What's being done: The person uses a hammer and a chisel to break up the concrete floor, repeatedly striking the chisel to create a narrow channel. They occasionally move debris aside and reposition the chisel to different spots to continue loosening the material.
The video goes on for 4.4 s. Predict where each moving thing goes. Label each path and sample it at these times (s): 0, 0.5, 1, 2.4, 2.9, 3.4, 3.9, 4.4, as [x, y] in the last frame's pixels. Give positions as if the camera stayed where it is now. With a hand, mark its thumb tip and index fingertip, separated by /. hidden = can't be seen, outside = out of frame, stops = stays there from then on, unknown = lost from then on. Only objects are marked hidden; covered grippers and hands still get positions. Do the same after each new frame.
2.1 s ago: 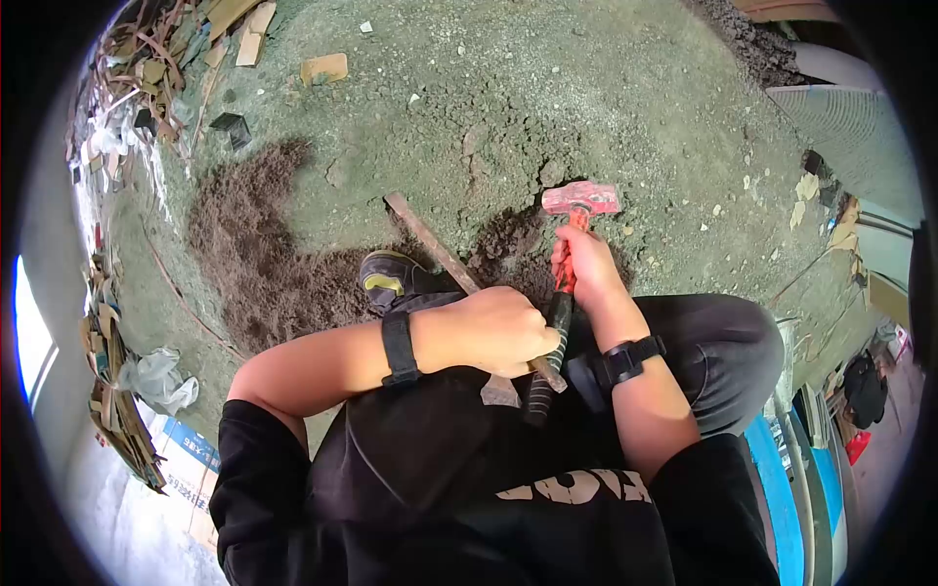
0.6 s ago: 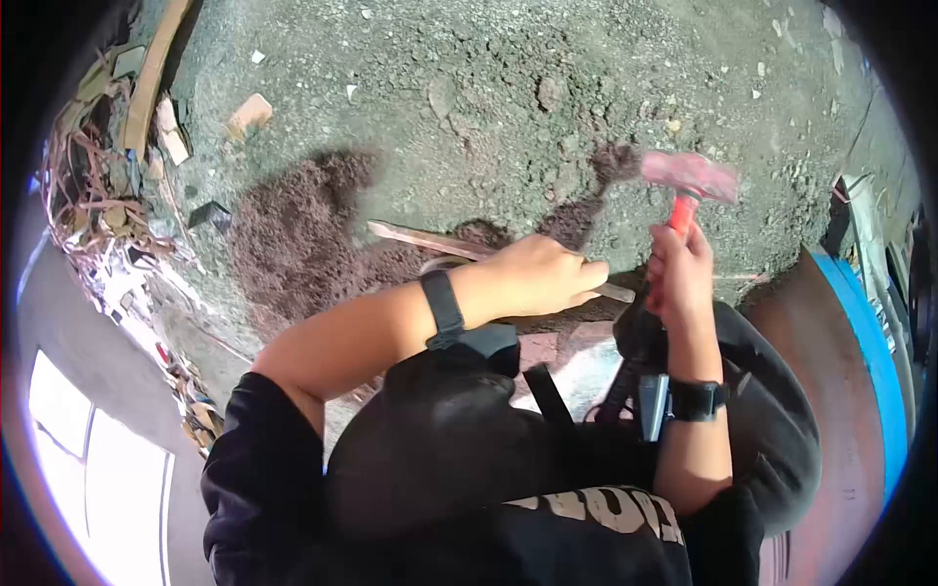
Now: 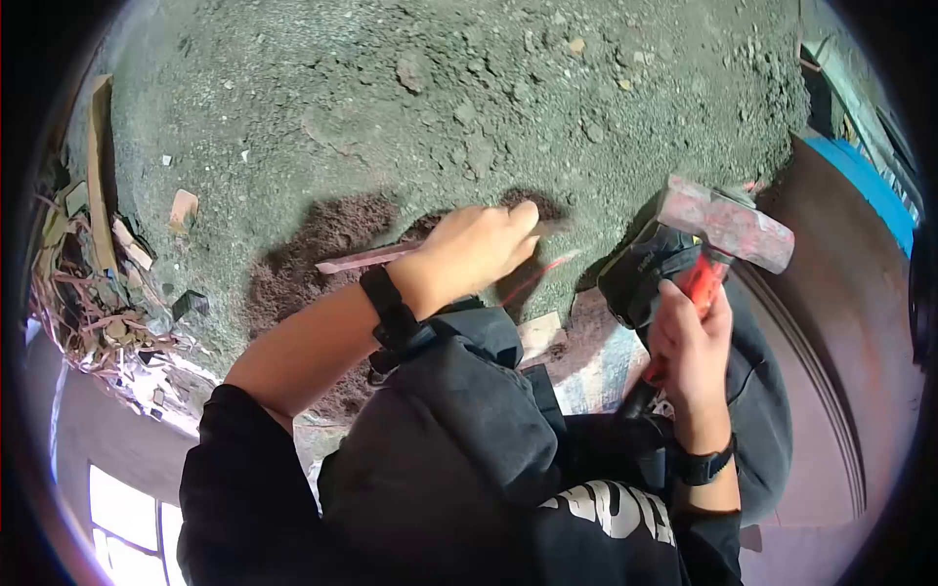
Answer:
sledge hammer with red and black handle: [703, 281] [628, 285] [615, 280] [612, 269] [581, 276] [594, 267] [638, 254] [608, 241]
long steel chisel: [432, 248] [433, 250] [417, 253] [401, 253] [396, 257] [399, 257] [400, 249] [392, 251]
left hand: [530, 242]/[514, 225] [513, 247]/[500, 230] [509, 247]/[496, 232] [485, 245]/[470, 233] [482, 248]/[466, 233] [475, 246]/[459, 234] [467, 237]/[447, 228] [454, 234]/[435, 226]
right hand: [660, 288]/[669, 295] [617, 309]/[627, 304] [592, 308]/[605, 306] [600, 292]/[601, 284] [566, 302]/[568, 293] [580, 295]/[581, 287] [616, 281]/[616, 272] [582, 263]/[582, 257]

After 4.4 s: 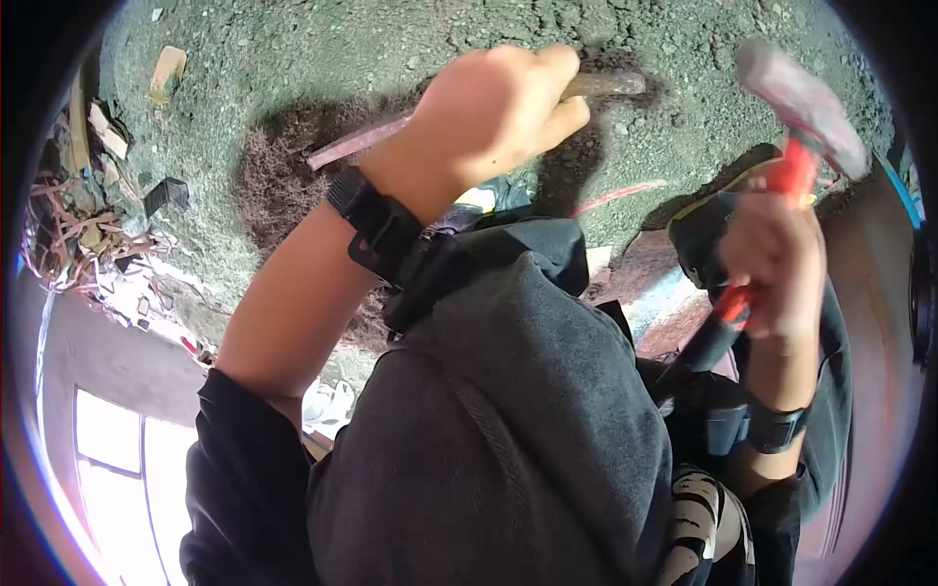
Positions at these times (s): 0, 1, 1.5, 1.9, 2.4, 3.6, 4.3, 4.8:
sledge hammer with red and black handle: [788, 179] [734, 167] [750, 161] [736, 175] [812, 175] [736, 37] [730, 10] [739, 22]
long steel chisel: [462, 107] [448, 96] [442, 107] [442, 108] [442, 107] [350, 206] [400, 169] [416, 166]
left hand: [567, 102]/[538, 85] [562, 89]/[531, 72] [552, 95]/[524, 79] [552, 97]/[527, 82] [549, 98]/[521, 83] [444, 219]/[418, 202] [557, 193]/[527, 166] [584, 189]/[549, 156]
right hand: [750, 193]/[747, 186] [707, 199]/[712, 197] [730, 188]/[736, 186] [715, 207]/[723, 205] [781, 188]/[778, 179] [720, 54]/[738, 60] [730, 43]/[738, 40] [733, 50]/[743, 52]

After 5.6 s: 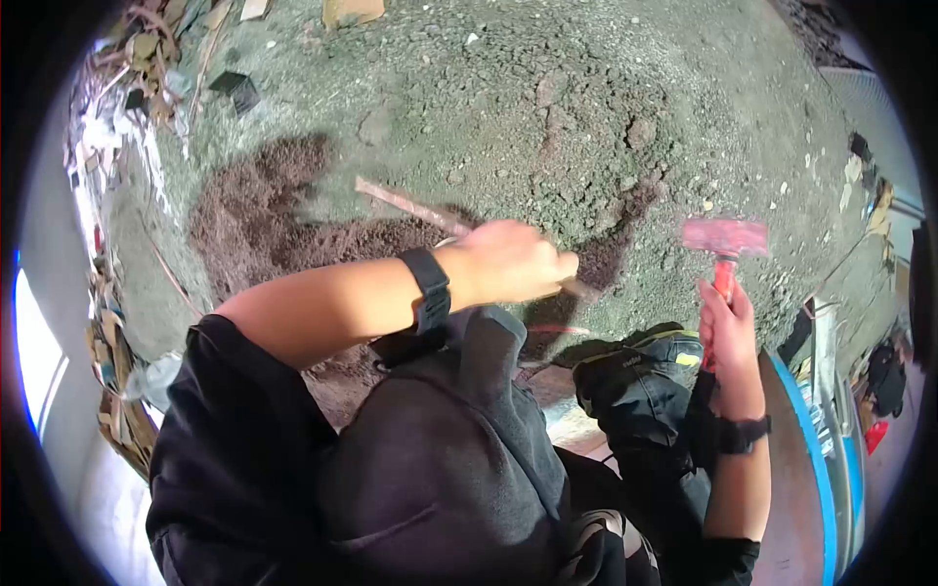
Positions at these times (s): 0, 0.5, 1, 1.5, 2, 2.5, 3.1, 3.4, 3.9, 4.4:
sledge hammer with red and black handle: [723, 281] [720, 335] [681, 320] [674, 333] [644, 318] [644, 308] [687, 312] [642, 304] [659, 256] [654, 307]
long steel chisel: [469, 233] [493, 224] [506, 217] [499, 207] [485, 202] stops
left hand: [552, 294]/[548, 277] [559, 267]/[561, 250] [556, 253]/[564, 235] [560, 240]/[564, 220] [557, 234]/[552, 213] [552, 234]/[550, 213] [549, 228]/[546, 207] [550, 221]/[547, 199] stops
right hand: [704, 284]/[713, 294] [706, 333]/[708, 350] [648, 316]/[653, 330] [652, 331]/[660, 333] [618, 326]/[626, 321] [628, 318]/[637, 315] [662, 321]/[670, 319] [631, 312]/[637, 309] [630, 270]/[638, 267] [641, 311]/[645, 307]

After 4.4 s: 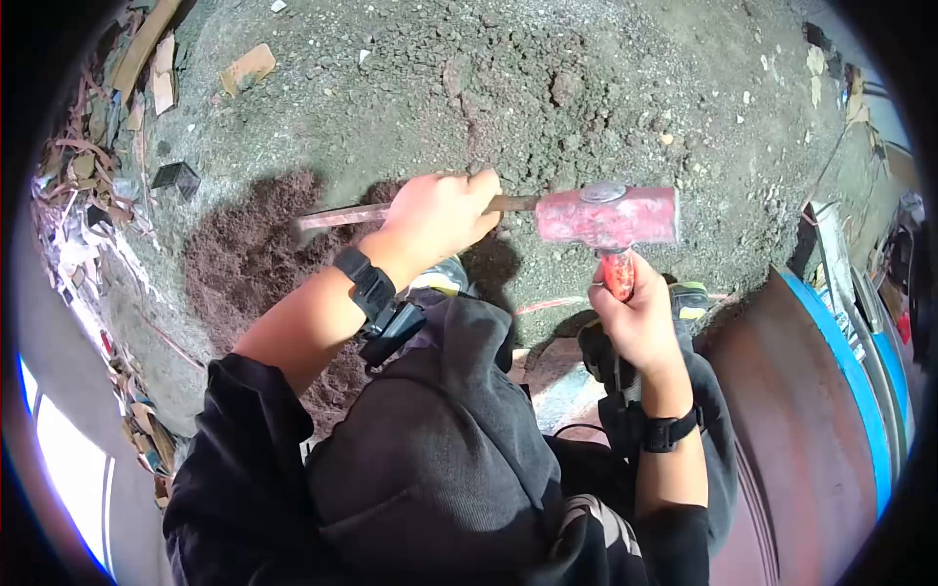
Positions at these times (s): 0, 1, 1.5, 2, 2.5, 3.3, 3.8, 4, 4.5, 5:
sledge hammer with red and black handle: [619, 272] [743, 204] [641, 168] [633, 64] [688, 54] [696, 63] [702, 71] [701, 72] [696, 67] [728, 83]
long steel chisel: [415, 209] [414, 200] [199, 287] hidden hidden hidden hidden hidden hidden hidden
left hand: [488, 210]/[478, 189] [450, 184]/[428, 193] [163, 264]/[180, 299] unknown
right hand: [606, 280]/[608, 276] [711, 206]/[717, 206] [623, 186]/[632, 186] [658, 86]/[661, 80] [721, 53]/[717, 51] [722, 67]/[717, 62] [734, 85]/[726, 71] [737, 87]/[730, 73] [724, 85]/[717, 75] [780, 114]/[774, 107]

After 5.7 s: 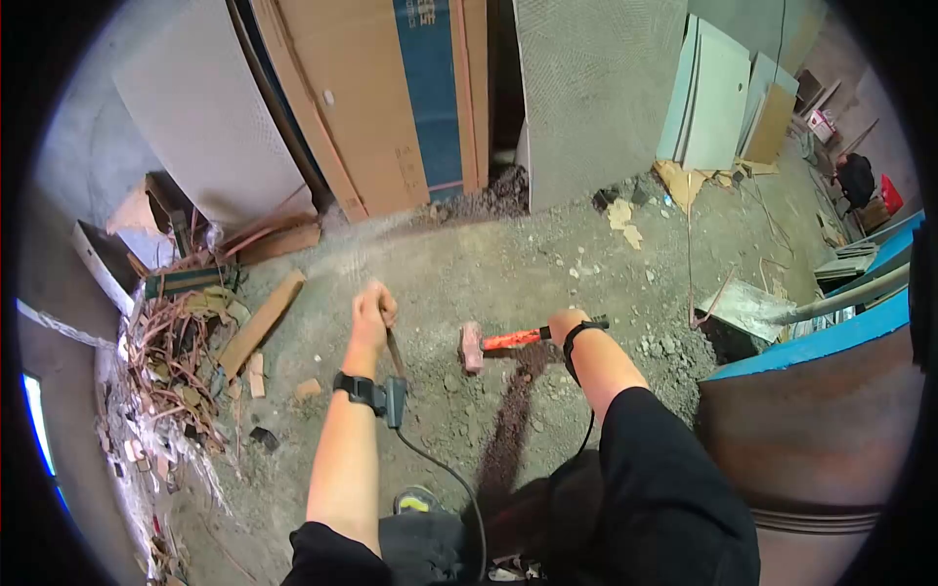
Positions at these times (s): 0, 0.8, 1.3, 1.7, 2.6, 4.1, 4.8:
sledge hammer with red and black handle: [514, 338] [490, 336] [492, 336] [493, 339] [506, 316] [527, 304] [658, 397]
long steel chisel: [391, 341] [358, 349] [395, 376] [385, 340] [335, 379] [352, 364] [352, 359]
left hand: [374, 281]/[383, 308] [351, 284]/[370, 296] [443, 299]/[435, 317] [353, 280]/[363, 279] [250, 349]/[262, 356] [267, 310]/[281, 317] [283, 297]/[289, 296]
right hand: [557, 331]/[558, 328] [516, 333]/[520, 328] [503, 334]/[502, 324] [507, 330]/[508, 326] [499, 318]/[500, 313] [499, 334]/[507, 336] [652, 405]/[655, 416]

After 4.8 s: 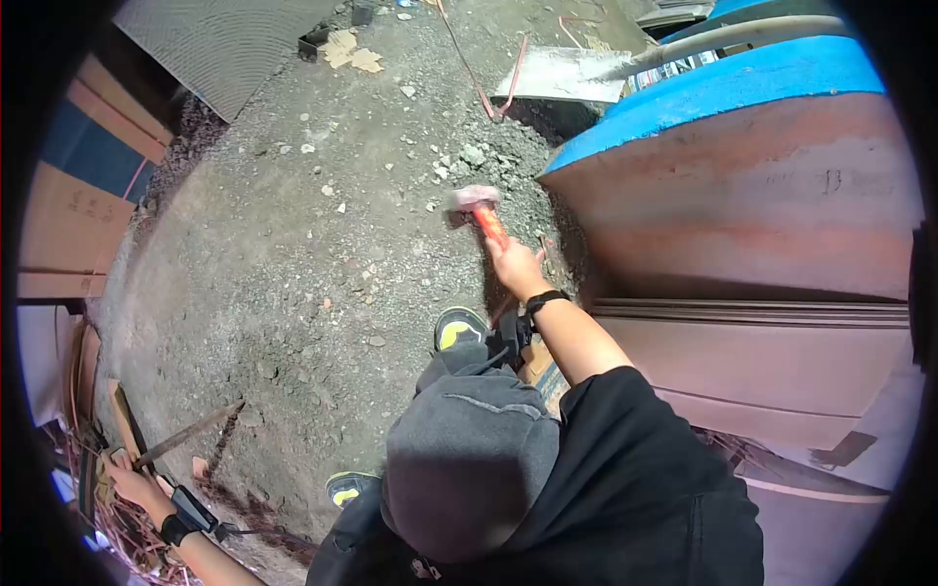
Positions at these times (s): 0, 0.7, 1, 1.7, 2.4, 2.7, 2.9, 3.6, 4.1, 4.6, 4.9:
sledge hammer with red and black handle: [491, 227] [521, 283] [509, 250] hidden [436, 270] [476, 301] [482, 294] [430, 272] [464, 269] [393, 290] [413, 302]
long steel chisel: [185, 434] [177, 409] [175, 399] [150, 383] [178, 435] [178, 447] [180, 445] [157, 445] [177, 413] [182, 412] [191, 404]
left hand: [106, 456]/[109, 446] [92, 394]/[103, 404] [95, 367]/[104, 381] [102, 336]/[108, 336] [114, 440]/[126, 440] [116, 467]/[129, 475] [116, 469]/[125, 476] [117, 443]/[126, 455] [110, 406]/[118, 413] [103, 414]/[108, 405] [99, 402]/[125, 412]
right hand: [489, 243]/[503, 249] [521, 293]/[520, 322] [504, 275]/[518, 283] unknown

